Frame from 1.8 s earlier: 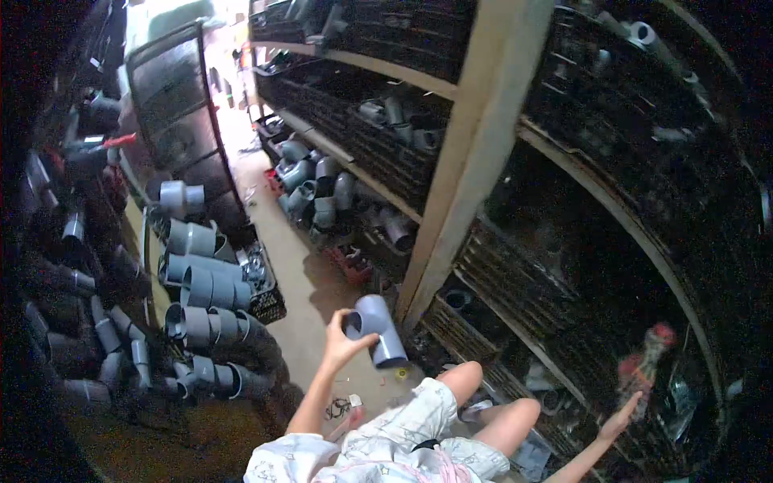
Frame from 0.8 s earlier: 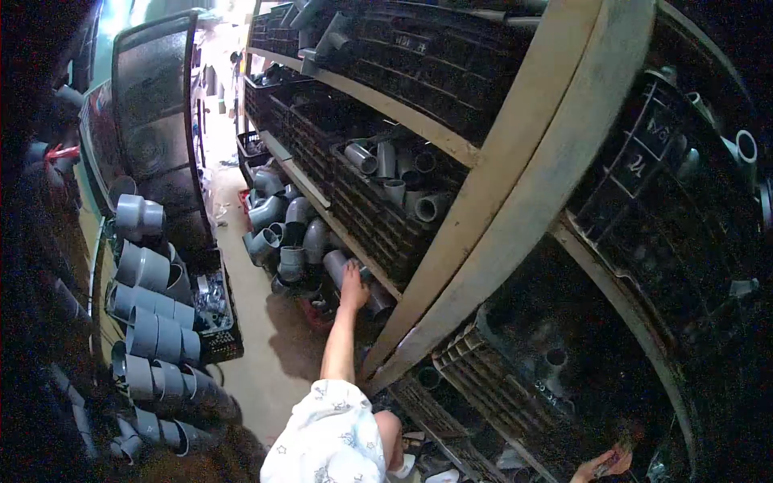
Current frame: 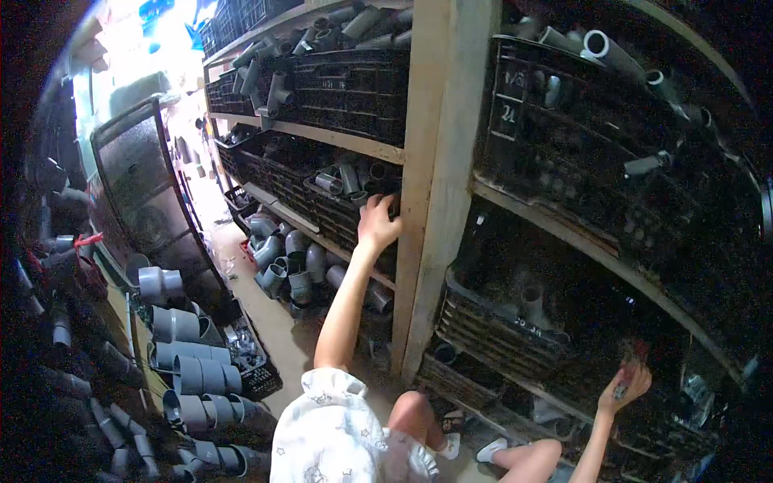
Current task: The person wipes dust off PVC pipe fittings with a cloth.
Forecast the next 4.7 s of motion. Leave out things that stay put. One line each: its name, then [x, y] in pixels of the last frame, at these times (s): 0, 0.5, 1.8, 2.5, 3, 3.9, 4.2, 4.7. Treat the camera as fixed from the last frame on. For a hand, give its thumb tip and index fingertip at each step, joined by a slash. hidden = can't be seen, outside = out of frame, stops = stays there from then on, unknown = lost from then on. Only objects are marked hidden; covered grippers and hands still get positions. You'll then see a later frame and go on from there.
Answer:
red and grey cloth: [630, 360] [628, 361] [629, 378] [652, 398] [629, 425] [614, 390] [585, 415] [586, 417]
grey PVC straight coupling: [384, 205] [377, 202] [596, 403] [616, 415] [627, 407] [584, 425] [574, 428] [572, 435]
left hand: [398, 219]/[390, 192] [370, 208]/[357, 197] [615, 385]/[621, 368] [630, 398]/[634, 373] [638, 392]/[642, 376] [566, 453]/[606, 383] [570, 443]/[598, 362] [559, 449]/[610, 381]
right hand: [624, 370]/[640, 363] [621, 371]/[639, 362] [629, 408]/[611, 382] [647, 415]/[641, 401] [621, 429]/[627, 399] [610, 411]/[595, 394] [561, 450]/[582, 424] [570, 444]/[581, 424]

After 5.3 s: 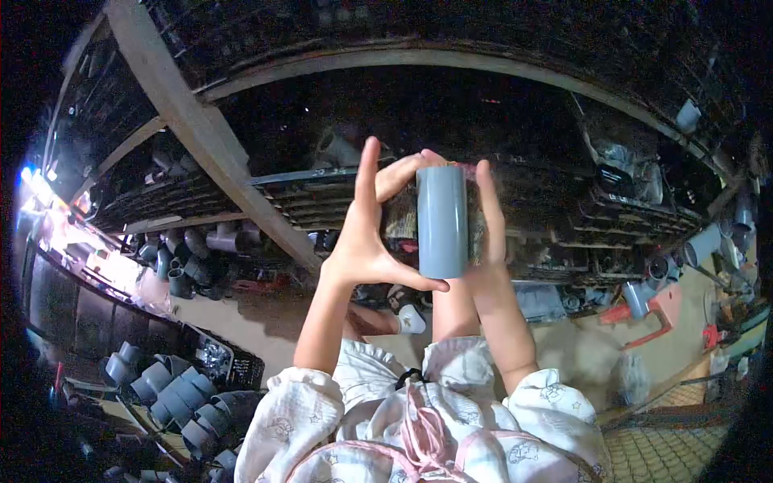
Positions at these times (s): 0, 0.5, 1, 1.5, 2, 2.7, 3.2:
red and grey cloth: [472, 220] [457, 223] [453, 174] [441, 193] [455, 183] [446, 189] [474, 133]
grey PVC straight coupling: [442, 222] [413, 236] [417, 227] [384, 173] [428, 185] [311, 222] [156, 214]
left hand: [442, 284]/[366, 134] [403, 264]/[399, 171] [421, 258]/[403, 165] [403, 214]/[373, 121] [434, 214]/[414, 126] [339, 254]/[282, 179] [177, 214]/[136, 213]
right hand: [489, 162]/[433, 161] [415, 242]/[411, 193] [438, 165]/[422, 142] [426, 169]/[405, 156] [452, 127]/[418, 142] [491, 170]/[456, 149] [473, 122]/[483, 111]

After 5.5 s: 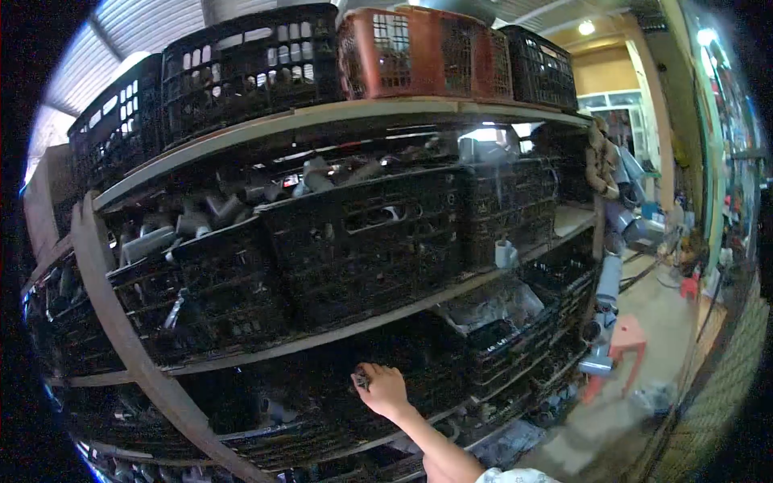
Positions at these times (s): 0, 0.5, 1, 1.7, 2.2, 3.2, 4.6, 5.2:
red and grey cloth: hidden [367, 373] [379, 357] [374, 351] [357, 378] [375, 341] [358, 378] [359, 379]

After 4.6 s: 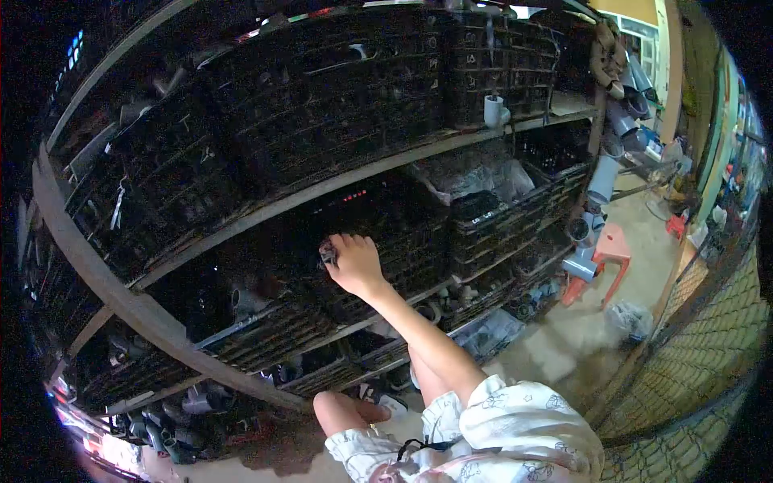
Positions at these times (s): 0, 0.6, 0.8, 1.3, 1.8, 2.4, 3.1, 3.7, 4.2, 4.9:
red and grey cloth: [327, 252] [329, 253] [329, 254] [331, 253] [336, 250] [341, 241] [344, 240] [344, 241] [346, 239] [340, 247]
left hand: [381, 469]/[378, 477] [385, 480]/outside [385, 480]/outside outside outside outside outside outside outside outside
right hand: [331, 261]/[336, 241] [329, 261]/[336, 242] [331, 262]/[336, 240] [327, 260]/[333, 242] [322, 251]/[332, 236] [327, 246]/[341, 230] [331, 244]/[344, 226] [328, 245]/[338, 227] [332, 244]/[341, 226] [328, 250]/[339, 231]

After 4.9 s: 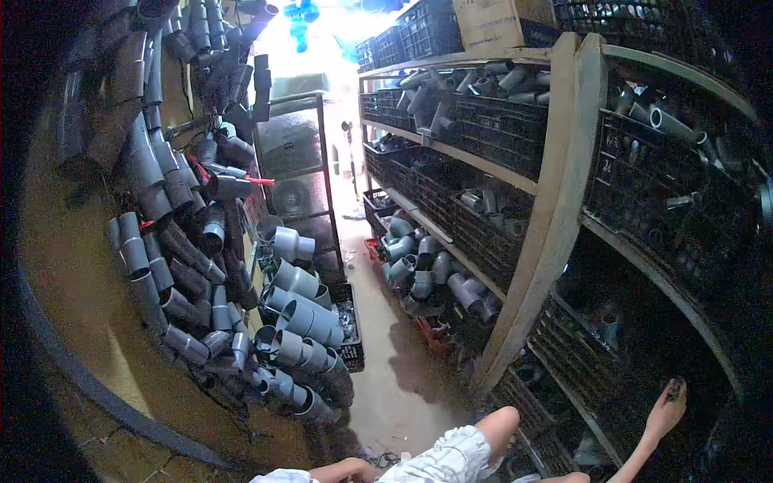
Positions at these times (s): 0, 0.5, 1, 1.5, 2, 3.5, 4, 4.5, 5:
red and grey cloth: [674, 390] [678, 389] [679, 387] [677, 387] [675, 388] hidden [466, 314] [411, 237] [397, 230]
left hand: [370, 477]/[357, 476] [392, 471]/[381, 471] [404, 472]/[395, 471] [399, 478]/[390, 476] outside/[382, 480] [372, 367]/[370, 378] [350, 314]/[353, 321] [331, 286]/[332, 294] [321, 279]/[325, 286]
right hand: [672, 382]/[683, 381] [676, 382]/[688, 381] [675, 378]/[686, 380] [674, 378]/[683, 379] [671, 380]/[682, 380] [577, 338]/[591, 333] [474, 310]/[488, 309] [421, 230]/[421, 235] [404, 222]/[404, 227]

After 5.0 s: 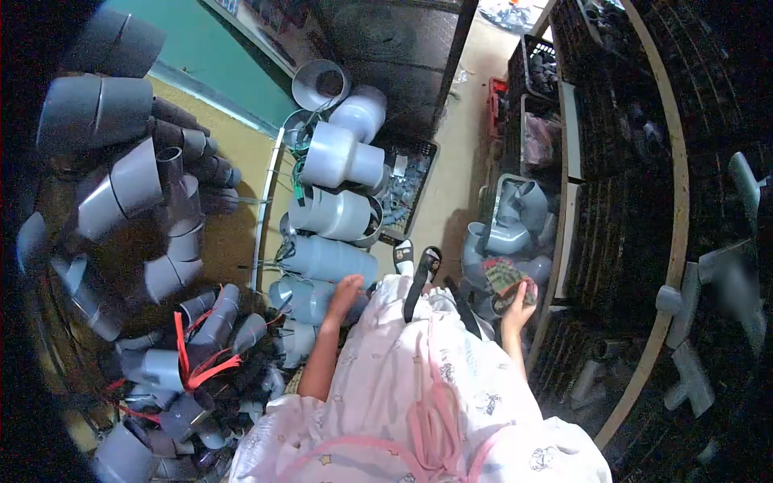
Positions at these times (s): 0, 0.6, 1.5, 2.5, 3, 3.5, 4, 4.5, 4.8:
red and grey cloth: [506, 280] [511, 281] [455, 168] hidden hidden hidden hidden hidden hidden
left hand: [360, 277]/[363, 278] [352, 285]/[341, 275] [359, 256]/[356, 258] unknown
right hand: [524, 284]/[520, 282] [528, 282]/[524, 278] [462, 156]/[466, 155] unknown

